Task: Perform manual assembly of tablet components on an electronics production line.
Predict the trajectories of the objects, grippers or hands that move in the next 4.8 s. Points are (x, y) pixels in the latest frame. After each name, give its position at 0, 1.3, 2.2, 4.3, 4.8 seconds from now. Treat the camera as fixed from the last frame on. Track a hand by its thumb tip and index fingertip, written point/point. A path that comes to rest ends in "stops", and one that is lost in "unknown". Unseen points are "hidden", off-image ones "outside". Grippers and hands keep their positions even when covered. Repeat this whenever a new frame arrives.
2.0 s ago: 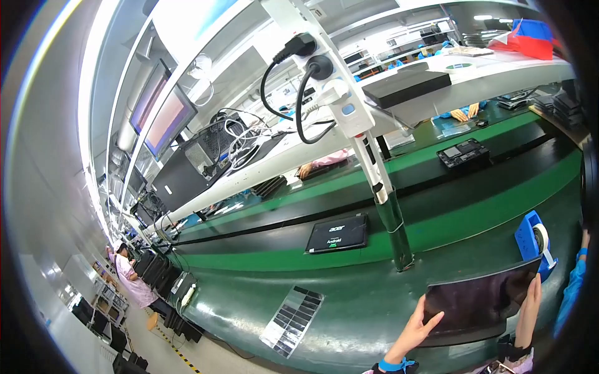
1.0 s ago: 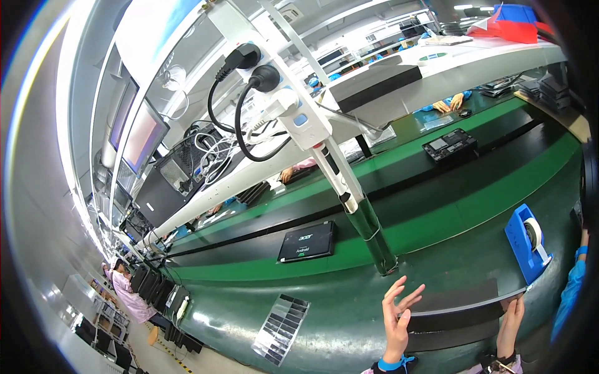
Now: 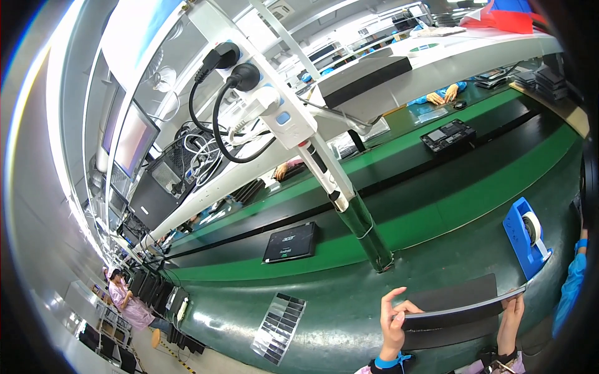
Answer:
left hand: (403, 312)/(399, 288) (386, 309)/(391, 294) (385, 305)/(386, 290) unknown
right hand: (511, 299)/(509, 287) (496, 301)/(493, 298) (510, 363)/(518, 360) (540, 242)/(541, 245) (540, 252)/(551, 232)

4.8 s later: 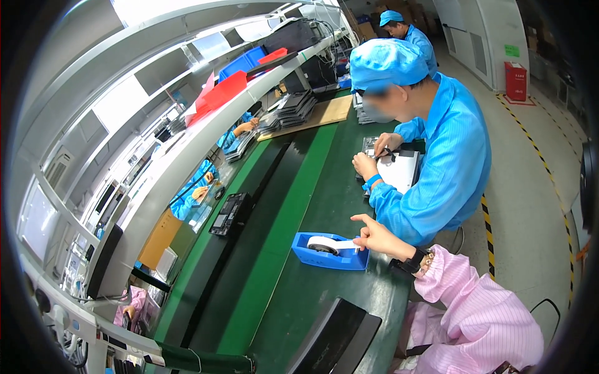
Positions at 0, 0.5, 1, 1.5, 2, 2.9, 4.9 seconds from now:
black Acer tablet: (328, 342) (328, 343) (329, 346) (325, 354) (334, 346) (340, 351) (309, 362)
small piece of white tape: (357, 244) (363, 247) (378, 271) (331, 282) (336, 280) (320, 285) (340, 313)
left hand: outside outside outside outside (339, 338)/(322, 328) (333, 339)/(324, 334) (339, 331)/(329, 323)
right hand: (354, 243)/(351, 221) (363, 246)/(362, 231) (381, 273)/(376, 250) (343, 312)/(339, 255) (346, 315)/(346, 257) (336, 306)/(321, 259) (349, 312)/(352, 307)

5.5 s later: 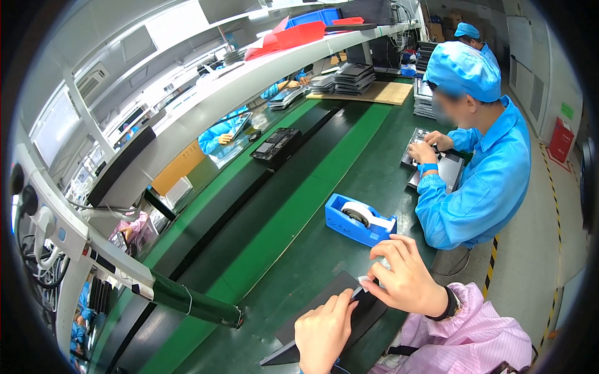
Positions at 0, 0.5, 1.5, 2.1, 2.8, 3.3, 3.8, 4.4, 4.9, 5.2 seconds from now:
black Acer tablet: (316, 331) (315, 331) (316, 330) (322, 329) (344, 321) (333, 323) (315, 313) (337, 321) (320, 313) (316, 313)
small piece of white tape: (363, 281) (360, 286) (356, 290) (358, 286) (360, 289) (356, 289) (336, 262) hidden hidden hidden
left hand: (356, 305)/(350, 294) (353, 303)/(347, 294) (355, 305)/(350, 293) (349, 302)/(342, 294) (350, 307)/(335, 275) (331, 343)/(280, 318) (288, 344)/(243, 334) (272, 354)/(278, 344) (254, 352)/(270, 352) (251, 342)/(257, 332)
right hand: (367, 283)/(377, 276) (362, 287)/(373, 281) (361, 293)/(360, 286) (363, 292)/(357, 284) (371, 278)/(352, 261) (362, 303)/(354, 286) (358, 289)/(353, 251) (377, 265)/(363, 284) (372, 265)/(354, 280) (370, 263)/(351, 280)

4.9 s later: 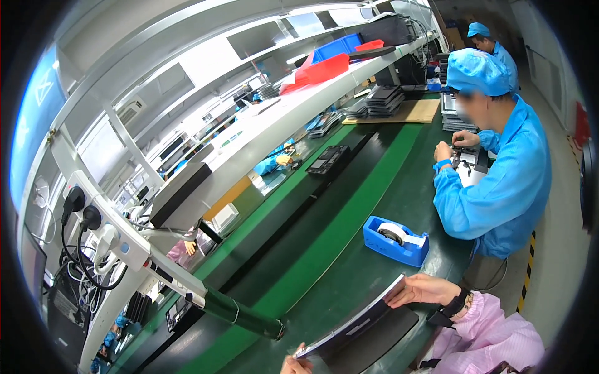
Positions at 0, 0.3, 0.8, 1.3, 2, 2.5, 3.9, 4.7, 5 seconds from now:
left hand: (291, 358)/(306, 359) (290, 347)/(296, 339) (305, 361)/(311, 356) (331, 358)/(334, 352) (330, 352)/(333, 347) stops
right hand: (405, 278)/(388, 293) (403, 276)/(386, 293) (398, 283)/(385, 290) (399, 283)/(385, 289) (354, 309)/(355, 303) (354, 312)/(358, 306) (362, 308)/(361, 300) (364, 307)/(361, 303) (356, 313)/(353, 299)

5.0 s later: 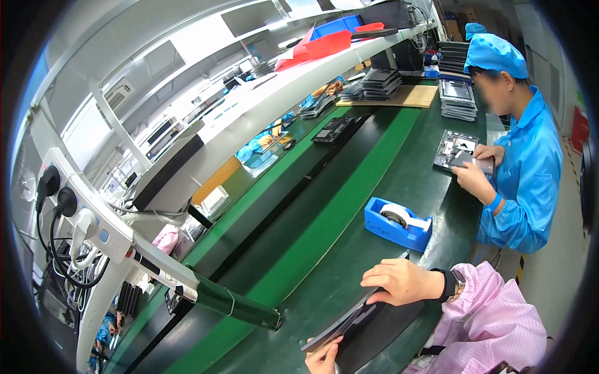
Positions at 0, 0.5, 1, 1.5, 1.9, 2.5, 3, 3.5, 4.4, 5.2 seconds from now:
black Acer tablet: (358, 311) (361, 330) (375, 331) (376, 336) (373, 330) (372, 307) (368, 310) (367, 311) (365, 311) (370, 310)
small piece of white tape: hidden hidden hidden hidden hidden hidden (417, 219) (423, 224) (434, 248) (377, 336)
left hand: (336, 343)/(338, 338) (346, 352)/(342, 348) (361, 370)/(357, 366) (364, 373)/outside (355, 373)/(348, 368) (331, 354)/(330, 351) (327, 353)/(327, 348) (324, 353)/(325, 347) (322, 352)/(323, 346) (336, 349)/(330, 342)
right hand: (367, 301)/(364, 286) (383, 313)/(379, 296) (408, 331)/(408, 312) (417, 337)/(417, 315) (412, 336)/(409, 313) (421, 218)/(423, 214) (416, 217)/(420, 221) (427, 222)/(426, 227) (435, 240)/(432, 247) (383, 333)/(382, 329)

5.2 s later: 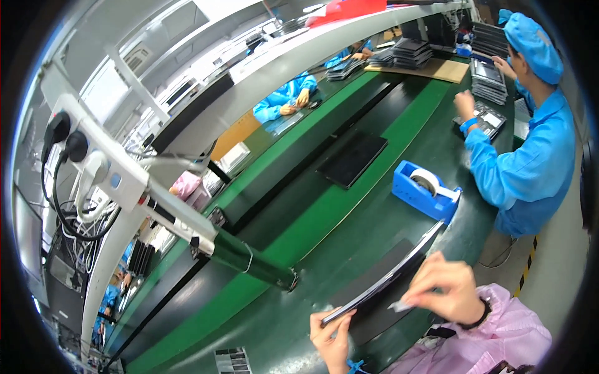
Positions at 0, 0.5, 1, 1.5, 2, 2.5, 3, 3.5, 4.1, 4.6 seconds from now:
black Acer tablet: (389, 279) (384, 283) (384, 285) (385, 284) (387, 281) (399, 295) (408, 308) (384, 292) (382, 291) (413, 238)
small piece of white tape: hidden hidden hidden hidden hidden hidden (419, 260) (397, 244) (392, 242) (430, 186)
small piece of white tape: (400, 306) (338, 320) (339, 314) (334, 320) (336, 314) (349, 337) (381, 367) (365, 343) (365, 343) (379, 296)
left hand: (349, 317)/(346, 309) (353, 318)/(349, 313) (356, 317)/(352, 314) (357, 320)/(350, 316) (341, 326)/(340, 318) (335, 338)/(313, 320) (355, 351)/(336, 334) (350, 318)/(326, 303) (360, 332)/(334, 316) (301, 259)/(297, 253)
right hand: (406, 303)/(406, 298) (350, 319)/(347, 316) (356, 308)/(356, 298) (345, 319)/(336, 312) (362, 286)/(387, 269) (448, 214)/(434, 226) (449, 275)/(437, 259) (422, 272)/(417, 243) (420, 281)/(425, 257) (463, 233)/(459, 212)

